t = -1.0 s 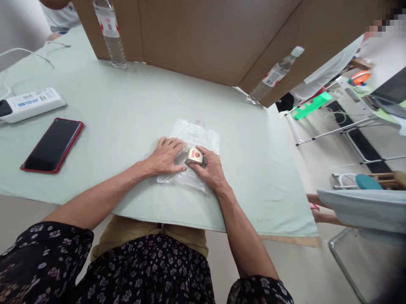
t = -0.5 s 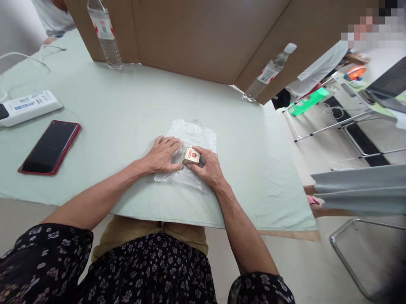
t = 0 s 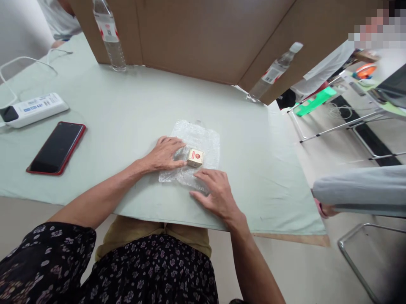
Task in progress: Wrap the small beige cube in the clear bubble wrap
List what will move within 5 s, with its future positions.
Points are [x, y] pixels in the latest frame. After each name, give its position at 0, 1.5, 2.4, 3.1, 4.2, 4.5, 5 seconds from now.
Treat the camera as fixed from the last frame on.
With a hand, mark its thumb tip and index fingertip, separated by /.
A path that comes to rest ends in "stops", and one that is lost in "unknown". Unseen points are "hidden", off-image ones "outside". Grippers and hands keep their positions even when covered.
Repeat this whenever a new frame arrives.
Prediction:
small beige cube: [195, 158] [193, 162] [187, 161] hidden hidden hidden hidden
clear bubble wrap sheet: [191, 155] [193, 147] stops
left hand: [185, 163]/[187, 147] [193, 157]/[185, 160] [186, 167]/[188, 150] [173, 160]/[180, 142] [178, 164]/[167, 159] [173, 165]/[168, 161] [177, 161]/[171, 159]
right hand: [193, 188]/[194, 176] [201, 161]/[202, 165] [191, 167]/[189, 160] [190, 168]/[187, 159] [188, 167]/[182, 158] stops

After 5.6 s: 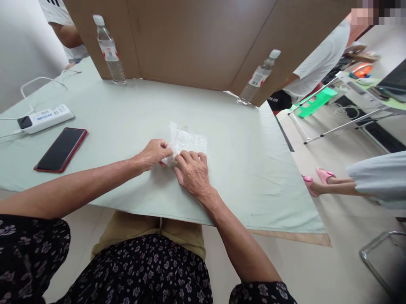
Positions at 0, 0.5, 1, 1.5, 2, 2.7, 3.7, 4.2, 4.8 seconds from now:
clear bubble wrap sheet: [187, 144] [188, 146] [191, 151] [189, 151] [185, 148] [181, 146] [186, 148] [184, 147] [182, 156]
left hand: [171, 154]/[168, 151] [178, 159]/[180, 159] [181, 162]/[183, 160] [183, 162]/[184, 159] [183, 162]/[185, 161] [183, 161]/[184, 152] [179, 162]/[186, 160] [178, 162]/[187, 158] [181, 161]/[179, 143]
right hand: [177, 167]/[175, 159] [188, 167]/[184, 162] [199, 163]/[210, 155] [194, 163]/[204, 148] [188, 156]/[199, 143] [182, 167]/[181, 146] [194, 145]/[195, 140] [185, 138]/[189, 141] [181, 156]/[179, 158]

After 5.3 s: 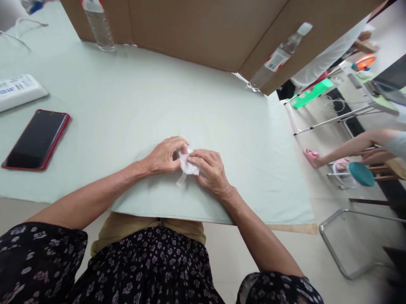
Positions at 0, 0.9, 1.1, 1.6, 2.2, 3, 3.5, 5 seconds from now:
small beige cube: hidden [187, 151] [189, 152] [186, 154] [185, 157] [184, 158] [187, 160] [188, 159]
clear bubble wrap sheet: [188, 164] [187, 147] [188, 147] [187, 147] [188, 150] [186, 151] [187, 156] [188, 158]
left hand: [185, 159]/[184, 156] [187, 144]/[184, 143] [190, 147]/[190, 147] [190, 153]/[191, 145] [189, 155]/[193, 147] [189, 153]/[188, 151] [191, 156]/[190, 153] [188, 149]/[191, 150]
right hand: [193, 165]/[185, 161] [191, 161]/[195, 132] [195, 155]/[197, 135] [192, 158]/[196, 139] [191, 162]/[192, 138] [192, 155]/[195, 138] [197, 147]/[195, 153] [191, 148]/[184, 147]

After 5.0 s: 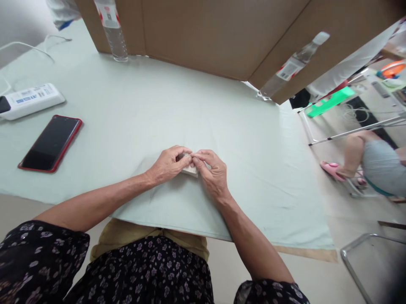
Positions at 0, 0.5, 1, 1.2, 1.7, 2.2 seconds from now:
left hand: [192, 158]/[195, 159] [186, 162]/[190, 159] [185, 160]/[189, 158] [186, 159]/[190, 156] [186, 159]/[190, 156] [179, 154]/[184, 144]
right hand: [194, 157]/[188, 156] [192, 160]/[187, 159] [187, 168]/[185, 162] [186, 166]/[186, 163] [188, 170]/[187, 157] [195, 169]/[202, 145]

